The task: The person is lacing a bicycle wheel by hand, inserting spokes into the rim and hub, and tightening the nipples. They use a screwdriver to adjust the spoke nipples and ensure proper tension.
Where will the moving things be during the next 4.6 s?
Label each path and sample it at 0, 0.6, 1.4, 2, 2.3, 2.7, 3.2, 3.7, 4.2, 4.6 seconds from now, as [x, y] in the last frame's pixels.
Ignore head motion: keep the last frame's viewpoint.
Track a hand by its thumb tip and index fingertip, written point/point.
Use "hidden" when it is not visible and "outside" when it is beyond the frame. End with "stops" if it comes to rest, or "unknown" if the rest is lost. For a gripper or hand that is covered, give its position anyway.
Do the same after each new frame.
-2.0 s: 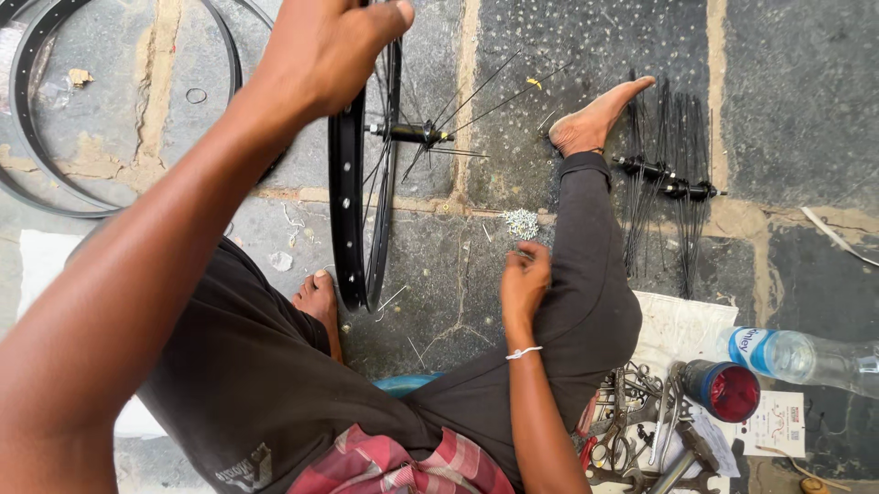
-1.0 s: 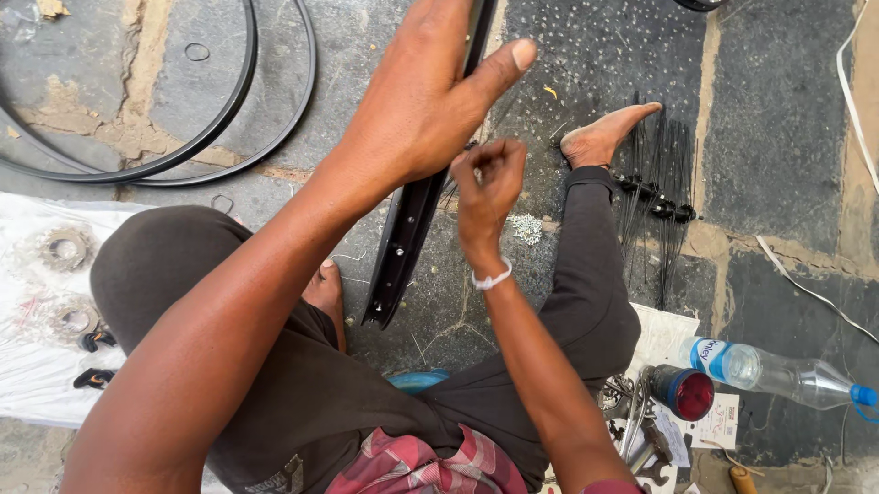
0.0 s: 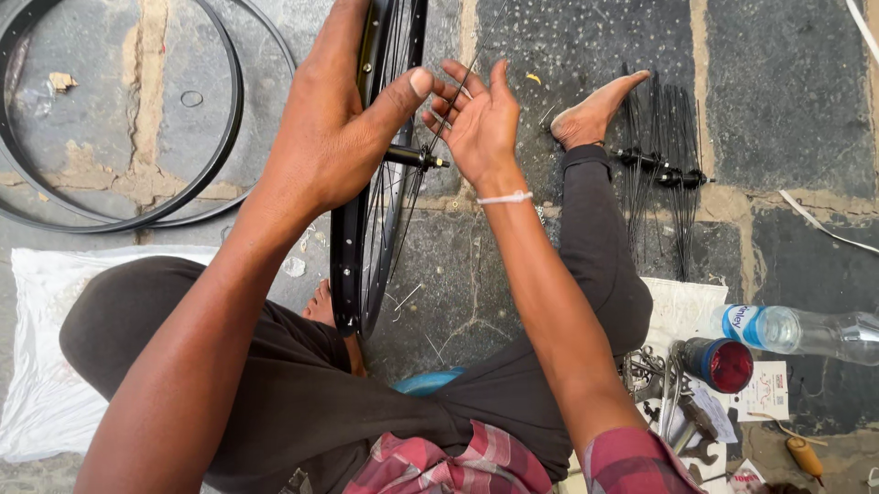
black spoked bicycle wheel: [380, 154] [370, 167] [382, 146] [382, 142] [382, 144] [379, 148] [380, 115] [405, 127] stops
left hand: [419, 79]/outside [416, 111]/[386, 17] [382, 109]/[359, 56] [425, 115]/[391, 65] [424, 106]/[387, 63] [421, 102]/[386, 62] [420, 121]/[388, 74] [436, 123]/[412, 70] [442, 147]/[411, 120] [437, 141]/[400, 118]
right hand: [502, 67]/[442, 76] [451, 181]/[452, 178] [470, 144]/[451, 125] [426, 166]/[427, 145] [422, 186]/[436, 186] [432, 186]/[433, 179] [422, 164]/[424, 170] [433, 123]/[423, 115] [479, 170]/[479, 168] [518, 244]/[522, 239]

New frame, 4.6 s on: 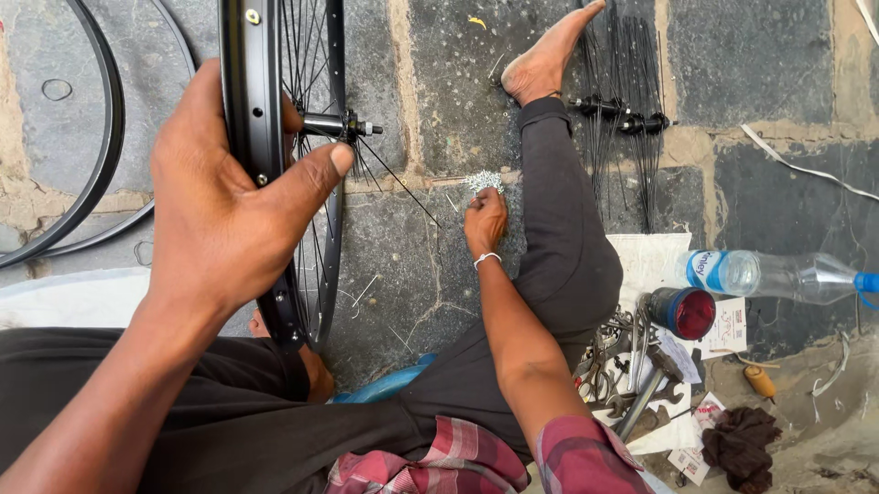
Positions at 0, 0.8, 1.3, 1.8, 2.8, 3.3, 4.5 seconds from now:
black spoked bicycle wheel: [291, 126] [303, 127] [297, 140] [297, 135] [283, 139] [276, 145] [327, 150]
small silver spoke nipple: hidden [376, 100] [316, 126] hidden hidden hidden hidden
left hand: [344, 143]/[287, 117] [380, 152]/[329, 131] [393, 168]/[339, 128] [378, 156]/[346, 128] [245, 90]/[253, 27] [211, 82]/[250, 31] [206, 101]/[194, 44]
right hand: [479, 200]/[482, 194] [394, 86]/[386, 34] [329, 110]/[284, 20] [333, 125]/[298, 50] [301, 114]/[258, 82] [284, 119]/[251, 99] [215, 103]/[190, 122]

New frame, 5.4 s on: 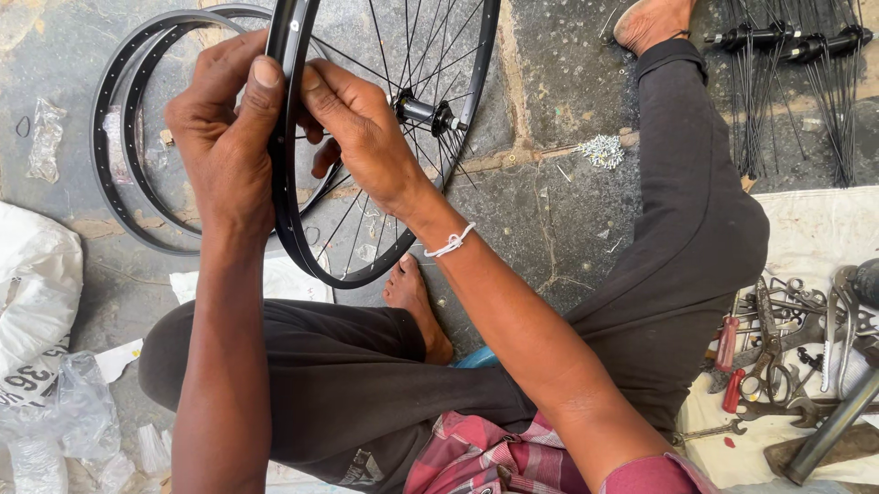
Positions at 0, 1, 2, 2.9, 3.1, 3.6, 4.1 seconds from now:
black spoked bicycle wheel: [385, 104] [340, 91] [343, 100] [336, 110] [324, 103] [378, 104] [387, 102]
left hand: [268, 65]/[276, 37] [394, 136]/[341, 113] [418, 128]/[374, 89] [318, 93]/[321, 82] [285, 105]/[286, 67] [270, 113]/[281, 83] [274, 111]/[283, 83]
right hand: [308, 78]/[284, 86] [548, 164]/[553, 153] [418, 44]/[399, 22] [380, 78]/[377, 78] [342, 110]/[327, 107] [298, 126]/[293, 136] [315, 116]/[297, 121]

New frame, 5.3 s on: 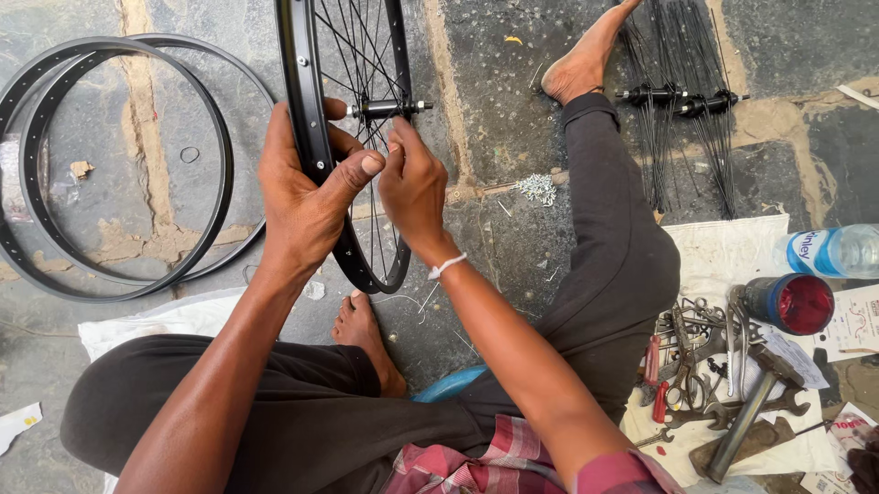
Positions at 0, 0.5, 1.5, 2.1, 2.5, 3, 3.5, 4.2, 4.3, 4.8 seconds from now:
black spoked bicycle wheel: [350, 113] [346, 103] [361, 133] [355, 131] [333, 143] [338, 149] [343, 151] [322, 140] stops
left hand: [386, 153]/[341, 109] [388, 151]/[347, 116] [414, 168]/[368, 154] [419, 191]/[379, 186] [409, 183]/[378, 171] [414, 154]/[381, 150] [425, 164]/[396, 145] [300, 115]/[292, 80] [295, 125]/[283, 84] [292, 125]/[287, 78]
right hand: [391, 149]/[391, 133] [399, 152]/[407, 159] [543, 199]/[561, 199] [541, 194]/[551, 194] [521, 172]/[525, 174] [358, 143]/[336, 96] [372, 150]/[322, 107] [361, 134]/[340, 131] [348, 137]/[327, 120] [330, 128]/[307, 130]

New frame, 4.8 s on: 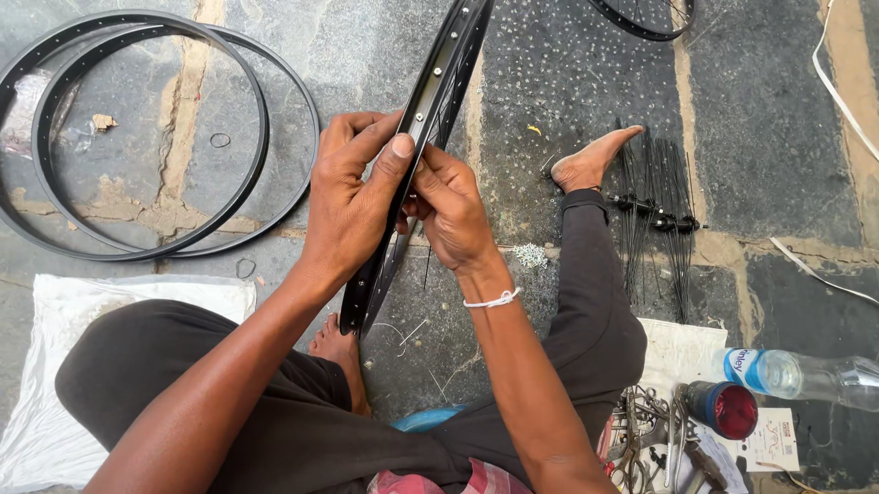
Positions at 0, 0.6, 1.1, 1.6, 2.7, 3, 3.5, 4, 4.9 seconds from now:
black spoked bicycle wheel: [412, 158] [420, 159] [420, 155] [427, 160] [438, 173] [435, 178] [428, 163] [425, 178] [422, 187]
small silver spoke nipple: hidden hidden hidden hidden hidden hidden hidden [493, 169] [455, 198]
left hand: [407, 143]/[406, 107] [414, 140]/[423, 112] [418, 138]/[426, 110] [444, 211]/[417, 134] [482, 221]/[436, 200] [485, 207]/[428, 190] [486, 220]/[445, 196] [498, 232]/[450, 194] [499, 234]/[464, 187]
right hand: [419, 155]/[396, 151] [437, 154]/[409, 149] [437, 162]/[413, 148] [447, 164]/[451, 136] [547, 239]/[545, 231] [526, 280]/[532, 274] [518, 265]/[527, 266] [512, 169]/[508, 156] [466, 196]/[459, 151]

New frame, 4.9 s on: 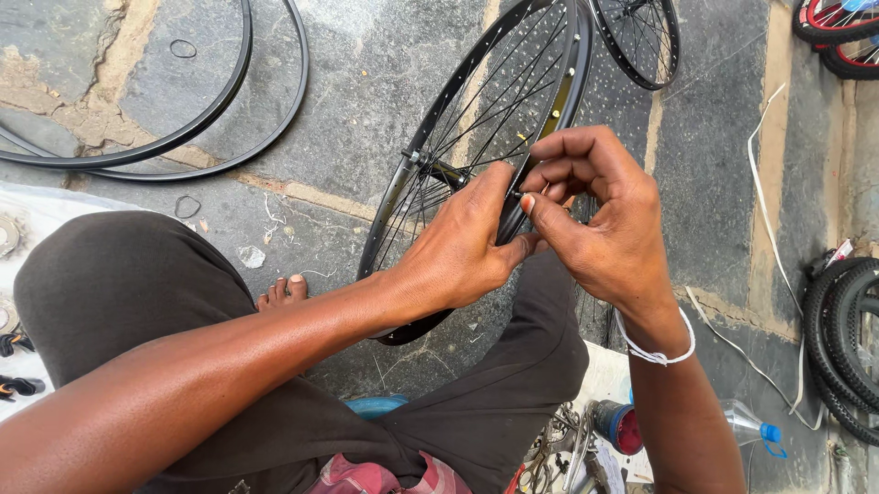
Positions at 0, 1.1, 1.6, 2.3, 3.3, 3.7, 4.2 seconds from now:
black spoked bicycle wheel: [474, 172] [471, 173] [468, 171] [468, 178] [488, 159] [504, 152] [499, 154]
left hand: [540, 241]/[517, 185] [494, 163]/[486, 130] [494, 164]/[492, 125] [490, 169]/[490, 132] [513, 203]/[492, 128] [519, 203]/[498, 136] [515, 197]/[491, 141]
right hand: [529, 196]/[539, 150] [492, 170]/[466, 152] [487, 177]/[466, 141] [481, 176]/[459, 155] [455, 214]/[447, 206] [425, 179]/[425, 186] [433, 172]/[432, 186]

